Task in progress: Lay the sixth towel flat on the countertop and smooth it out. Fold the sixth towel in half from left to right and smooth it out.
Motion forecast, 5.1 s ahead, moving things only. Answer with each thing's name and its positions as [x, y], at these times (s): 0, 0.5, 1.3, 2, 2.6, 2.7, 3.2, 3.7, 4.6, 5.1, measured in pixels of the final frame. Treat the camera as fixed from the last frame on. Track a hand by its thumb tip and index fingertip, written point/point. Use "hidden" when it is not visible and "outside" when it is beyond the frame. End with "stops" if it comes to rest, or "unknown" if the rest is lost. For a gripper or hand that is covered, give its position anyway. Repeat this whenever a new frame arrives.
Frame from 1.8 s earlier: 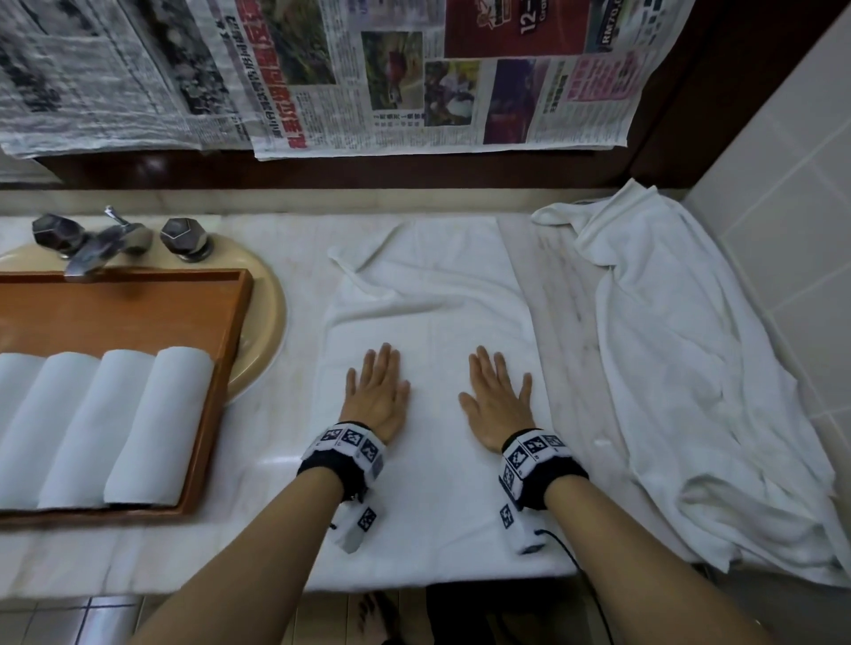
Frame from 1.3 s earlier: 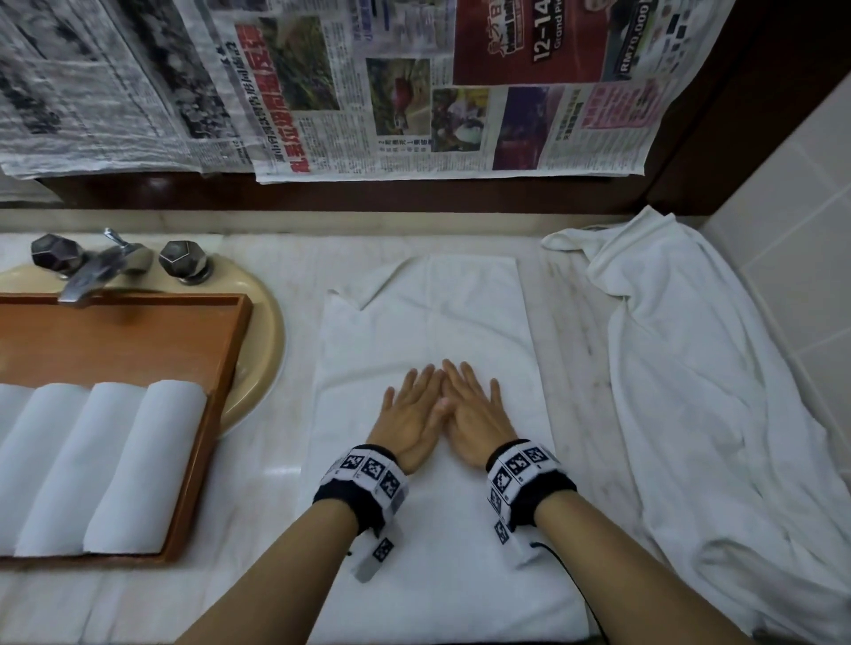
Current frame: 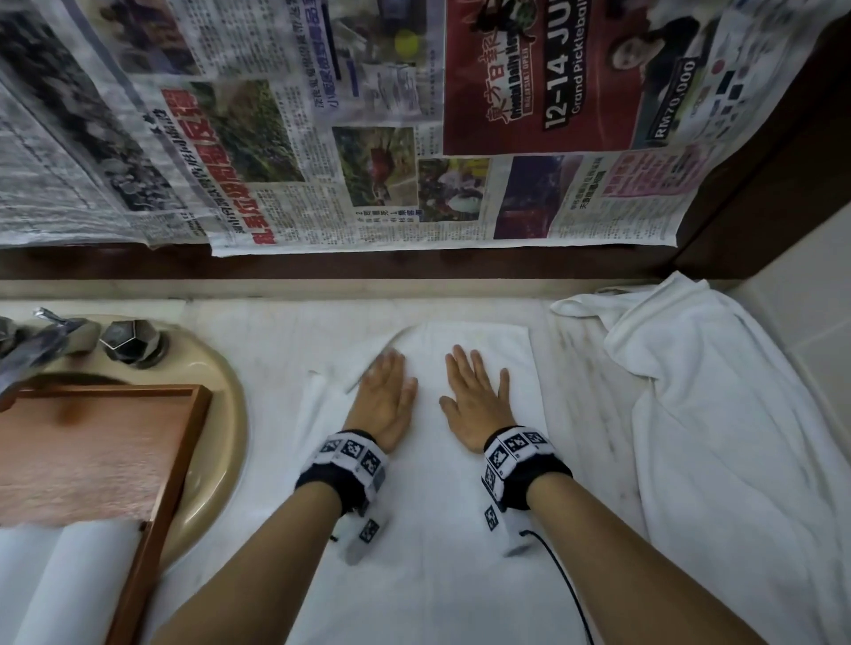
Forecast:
white hand towel: [431, 485] [425, 480] [430, 509] stops
left hand: [410, 379]/[397, 354] [393, 368]/[394, 339] [388, 384]/[367, 349] [344, 534]/[333, 485] [339, 616]/[318, 556] outside/[388, 603] outside/[344, 615] [413, 638]/[401, 567] [371, 442]/[355, 409] [357, 426]/[343, 386]
right hand: [444, 396]/[449, 356] [436, 382]/[440, 340] [437, 397]/[455, 356] [487, 553]/[510, 499] [461, 636]/[491, 570] outside/[411, 616] outside/[498, 639] [432, 627]/[440, 559] [477, 448]/[498, 408] [508, 390]/[526, 355]

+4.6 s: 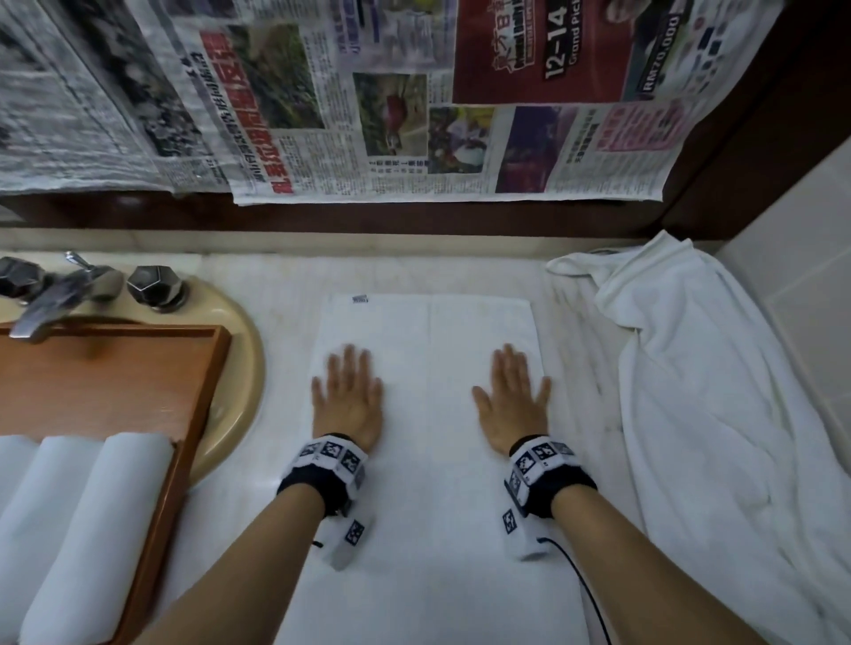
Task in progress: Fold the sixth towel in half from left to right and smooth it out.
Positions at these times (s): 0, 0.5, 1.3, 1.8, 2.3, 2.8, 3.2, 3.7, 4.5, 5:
white hand towel: [431, 459] [431, 459] [413, 471] [410, 474] [393, 485] [369, 474] [372, 474] [371, 473] [371, 467] [365, 472]
left hand: [379, 379]/[364, 351] [366, 366]/[353, 332] [377, 358]/[366, 341] [500, 465]/[486, 483] [394, 409]/[393, 425] [306, 431]/[301, 461] [311, 402]/[308, 420] [289, 406]/[293, 420] [298, 404]/[294, 436] [297, 401]/[288, 431]
right hand: [476, 387]/[496, 354] [505, 338]/[522, 308] [448, 299]/[436, 296] [453, 293]/[447, 296] [421, 271]/[412, 281] [342, 287]/[336, 292] [371, 314]/[351, 301] [351, 307]/[356, 300] [326, 366]/[317, 326] [375, 389]/[371, 346]

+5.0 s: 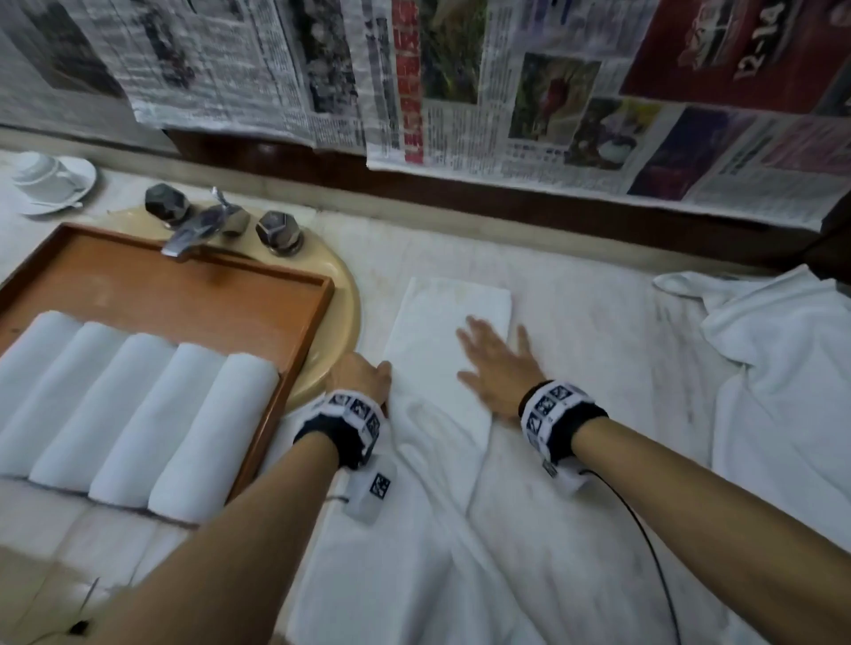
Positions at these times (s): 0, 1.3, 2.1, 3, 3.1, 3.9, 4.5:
white hand towel: [425, 446] [415, 483] [407, 490] [405, 491] [403, 496] [404, 500] [400, 503]
left hand: [386, 363]/[373, 388] [430, 552]/[434, 560] [405, 572]/[388, 601] [351, 606]/[323, 641] [339, 602]/[321, 631] [325, 606]/[311, 596] [318, 588]/[300, 574]
right hand: [461, 368]/[462, 326] [471, 476]/[462, 459] [451, 526]/[463, 451] [429, 582]/[452, 606] [433, 592]/[448, 622] [422, 596]/[467, 569] [422, 608]/[470, 557]

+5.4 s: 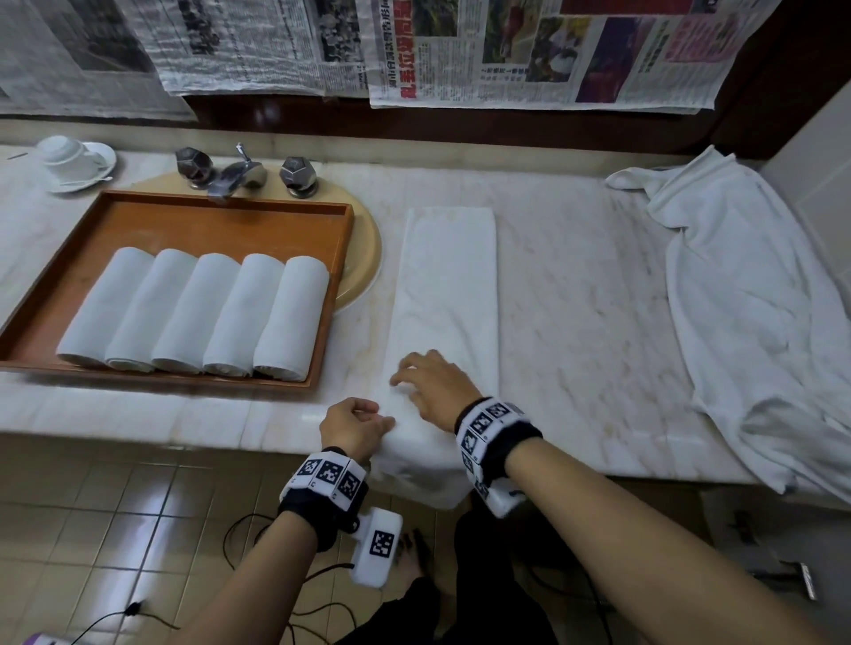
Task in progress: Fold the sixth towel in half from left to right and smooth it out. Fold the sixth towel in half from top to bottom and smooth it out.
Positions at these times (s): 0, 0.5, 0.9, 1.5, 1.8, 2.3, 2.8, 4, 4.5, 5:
white hand towel: [444, 343] [445, 345] [447, 344] [449, 344] [449, 344] [449, 344] [450, 349] [458, 314] [459, 325] [459, 325]
left hand: [393, 418]/[377, 410] [390, 419]/[382, 414] [383, 415]/[380, 416] [381, 422]/[384, 432] [389, 402]/[387, 409] [417, 342]/[391, 320] [453, 294]/[437, 272] [453, 225]/[452, 199] [456, 274]/[457, 246] [411, 304]/[396, 277]
right hand: [416, 393]/[395, 379] [395, 379]/[392, 389] [397, 364]/[383, 377] [398, 352]/[385, 356] [407, 332]/[391, 337] [460, 329]/[471, 296] [477, 310]/[475, 276] [487, 227]/[495, 204] [488, 280]/[491, 250] [521, 319]/[541, 294]

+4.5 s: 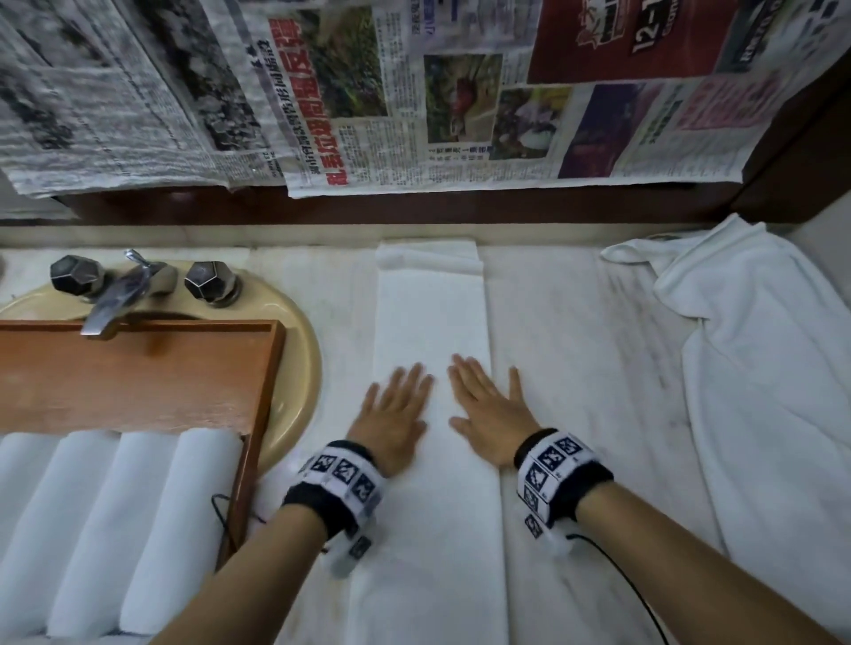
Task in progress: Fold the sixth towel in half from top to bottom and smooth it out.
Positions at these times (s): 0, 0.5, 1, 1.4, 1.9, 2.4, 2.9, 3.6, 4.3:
white hand towel: [431, 432] [431, 432] [431, 432] [436, 446] [427, 429] [424, 440] [424, 440] [421, 458] [420, 451]
left hand: [416, 415]/[417, 371] [357, 465]/[338, 423] [393, 552]/[380, 493] [396, 571]/[394, 510] [391, 465]/[393, 414] [410, 528]/[403, 471] [401, 630]/[400, 560] [313, 626]/[320, 644] outside
right hand: [458, 415]/[462, 368] [503, 477]/[527, 434] [457, 558]/[477, 498] [453, 572]/[470, 510] [445, 467]/[458, 417] [429, 539]/[445, 480] [425, 607]/[441, 539] outside/[425, 644] outside

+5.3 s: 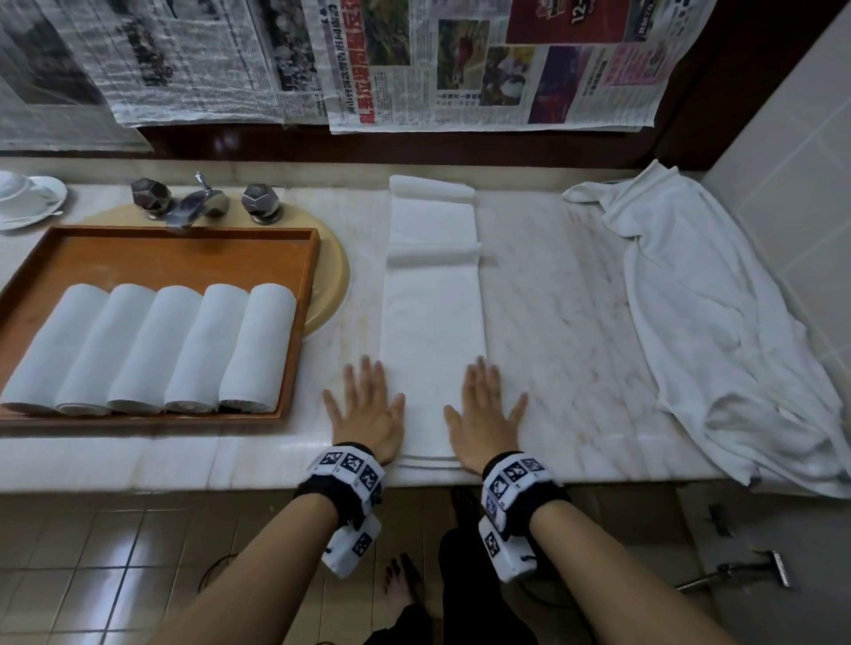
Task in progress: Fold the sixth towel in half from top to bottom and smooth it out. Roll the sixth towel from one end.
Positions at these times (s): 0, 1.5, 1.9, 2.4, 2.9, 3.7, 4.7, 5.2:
left hand: [399, 398]/[378, 366] [415, 295]/[402, 270] [388, 349]/[373, 321] [392, 402]/[389, 366] [399, 454]/[396, 445] [393, 427]/[394, 428] [403, 423]/[399, 413] [397, 414]/[404, 416]
right hand: [449, 405]/[473, 370] [448, 333]/[464, 303] [475, 363]/[493, 330] [470, 407]/[478, 368] [467, 461]/[465, 456] [487, 443]/[484, 441] [483, 424]/[479, 419] [487, 426]/[479, 425]

